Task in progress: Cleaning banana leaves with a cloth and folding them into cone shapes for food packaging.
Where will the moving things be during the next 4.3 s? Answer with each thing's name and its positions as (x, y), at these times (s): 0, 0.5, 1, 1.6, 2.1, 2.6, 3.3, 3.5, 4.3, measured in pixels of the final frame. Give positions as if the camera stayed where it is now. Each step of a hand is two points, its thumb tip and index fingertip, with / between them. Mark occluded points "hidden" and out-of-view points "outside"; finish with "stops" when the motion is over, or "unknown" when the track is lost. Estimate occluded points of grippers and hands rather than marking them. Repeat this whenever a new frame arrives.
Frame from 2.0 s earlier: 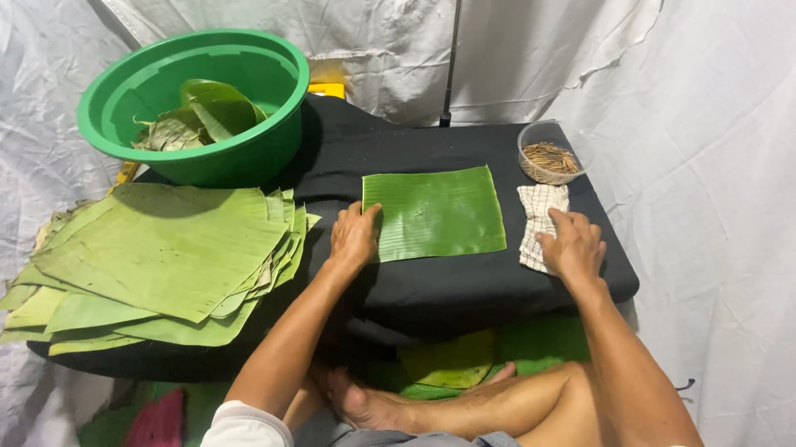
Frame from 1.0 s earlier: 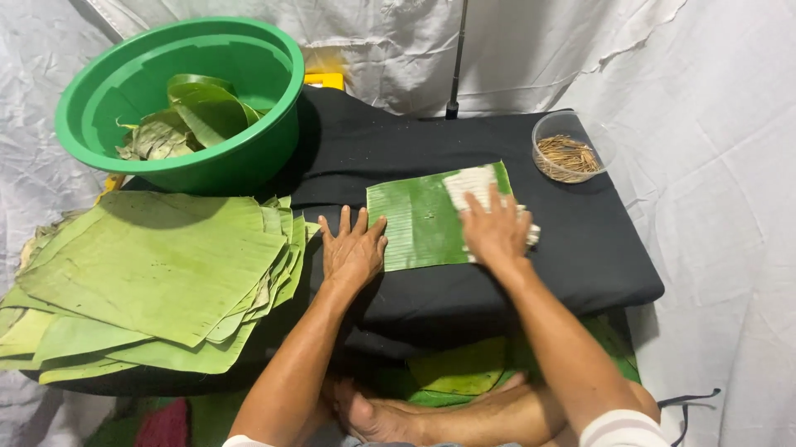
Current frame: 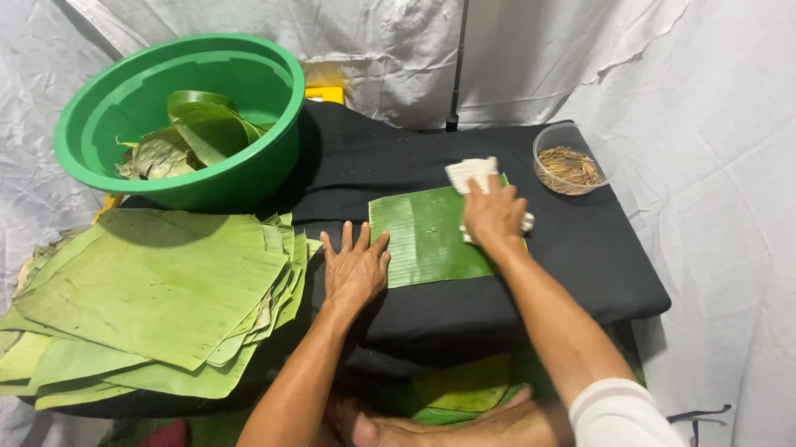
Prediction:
rectangular green banana leaf: (440, 232) (428, 236) (446, 231) (483, 220) (446, 233) (445, 237) (444, 175) (440, 176) (442, 239)
white checkered cloth: (483, 194) (449, 226) (545, 228) (438, 216) (559, 234) (579, 241) (579, 241) (579, 241) (528, 228)
left hand: (386, 255)/(385, 234) (385, 254)/(384, 233) (385, 253)/(384, 233) (386, 255)/(385, 234) (384, 255)/(382, 235) (392, 233)/(388, 191) (374, 151)/(386, 147) (377, 219)/(383, 221) (385, 272)/(381, 247)
right hand: (470, 196)/(473, 185) (433, 222)/(432, 210) (527, 225)/(528, 209) (423, 215)/(423, 202) (547, 233)/(546, 218) (499, 206)/(473, 176) (518, 146)/(513, 141) (516, 217)/(510, 221) (529, 226)/(533, 200)

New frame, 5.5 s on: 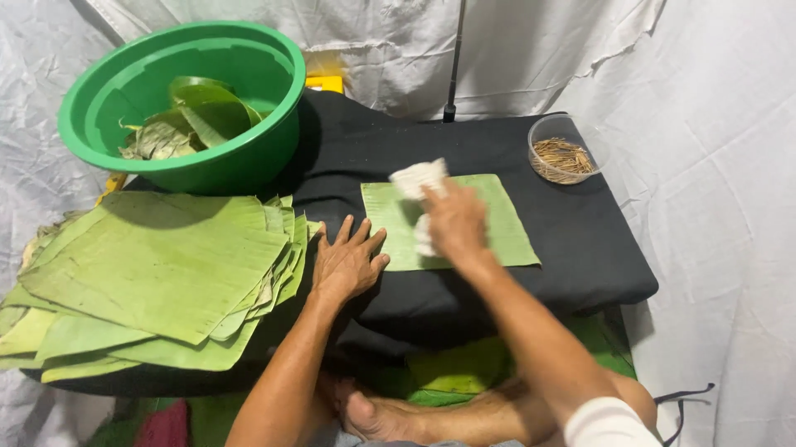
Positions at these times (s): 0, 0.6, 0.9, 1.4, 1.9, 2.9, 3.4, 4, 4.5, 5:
rectangular green banana leaf: (479, 217) (445, 227) (443, 220) (462, 224) (453, 245) (439, 257) (441, 256) (440, 249) (443, 258) (441, 260)
white checkered cloth: (429, 204) (533, 211) (562, 217) (584, 232) stops
left hand: (384, 256)/(381, 232) (384, 259)/(380, 235) (388, 234)/(375, 214) (391, 215)/(395, 198) (384, 225)/(369, 197) (422, 224)/(449, 203) (429, 221)/(444, 214) (424, 215)/(435, 213) (436, 240)/(441, 220) (430, 221)/(439, 220)
right hand: (430, 203)/(423, 191) (526, 212)/(521, 198) (554, 225)/(553, 207) (527, 229)/(542, 205) (517, 242)/(514, 216) (484, 275)/(466, 265) (514, 298)/(510, 280) (487, 257)/(491, 263) (488, 258)/(487, 261) (522, 243)/(496, 255)

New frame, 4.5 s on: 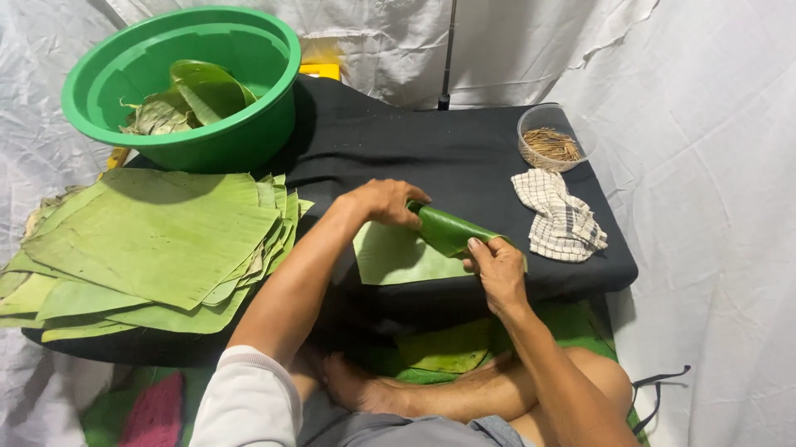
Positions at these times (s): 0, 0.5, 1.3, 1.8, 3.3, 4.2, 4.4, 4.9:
rectangular green banana leaf: (427, 241) (424, 241) (449, 248) (464, 245) (454, 226) (457, 238) (448, 230) (433, 217)
left hand: (421, 223)/(427, 205) (416, 204)/(424, 203) (401, 246)/(415, 228) (434, 229)/(444, 227) (440, 231)/(424, 160) (461, 258)/(452, 168) (442, 235)/(421, 156) (435, 214)/(393, 155)
right hand: (470, 241)/(469, 244) (499, 224)/(475, 236) (482, 259)/(483, 248) (499, 238)/(499, 224) (472, 228)/(454, 241) (464, 212)/(450, 219) (465, 218)/(451, 207) (443, 256)/(453, 202)

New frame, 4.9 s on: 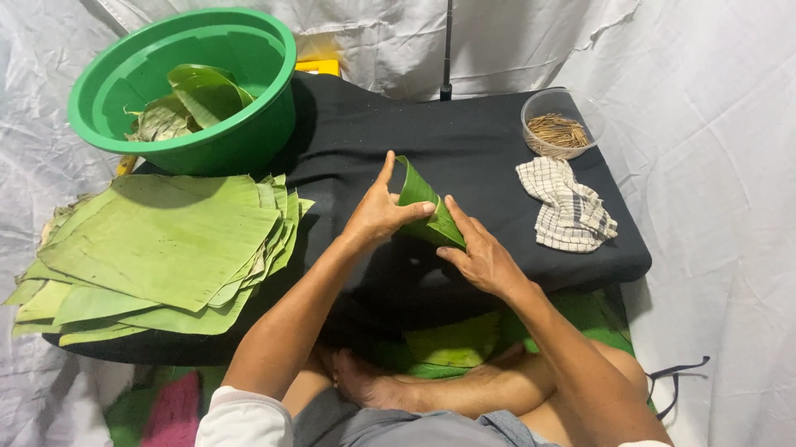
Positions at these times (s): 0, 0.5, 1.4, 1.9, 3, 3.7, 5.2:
rectangular green banana leaf: (429, 214) (435, 208) (472, 170) (468, 174) (413, 199) (393, 209) (413, 210)
small wooden toothpick: hidden hidden hidden hidden (437, 209) (422, 224) (422, 221)
left hand: (430, 210)/(387, 152) (440, 222)/(437, 203) (473, 177)/(468, 168) (470, 181)/(462, 172) (417, 213)/(408, 203) (414, 223)/(403, 228) (412, 211)/(402, 212)
right hand: (439, 253)/(449, 198) (452, 254)/(452, 195) (545, 143)/(537, 141) (547, 131)/(547, 129) (439, 220)/(442, 216) (429, 231)/(430, 229) (425, 226)/(430, 217)

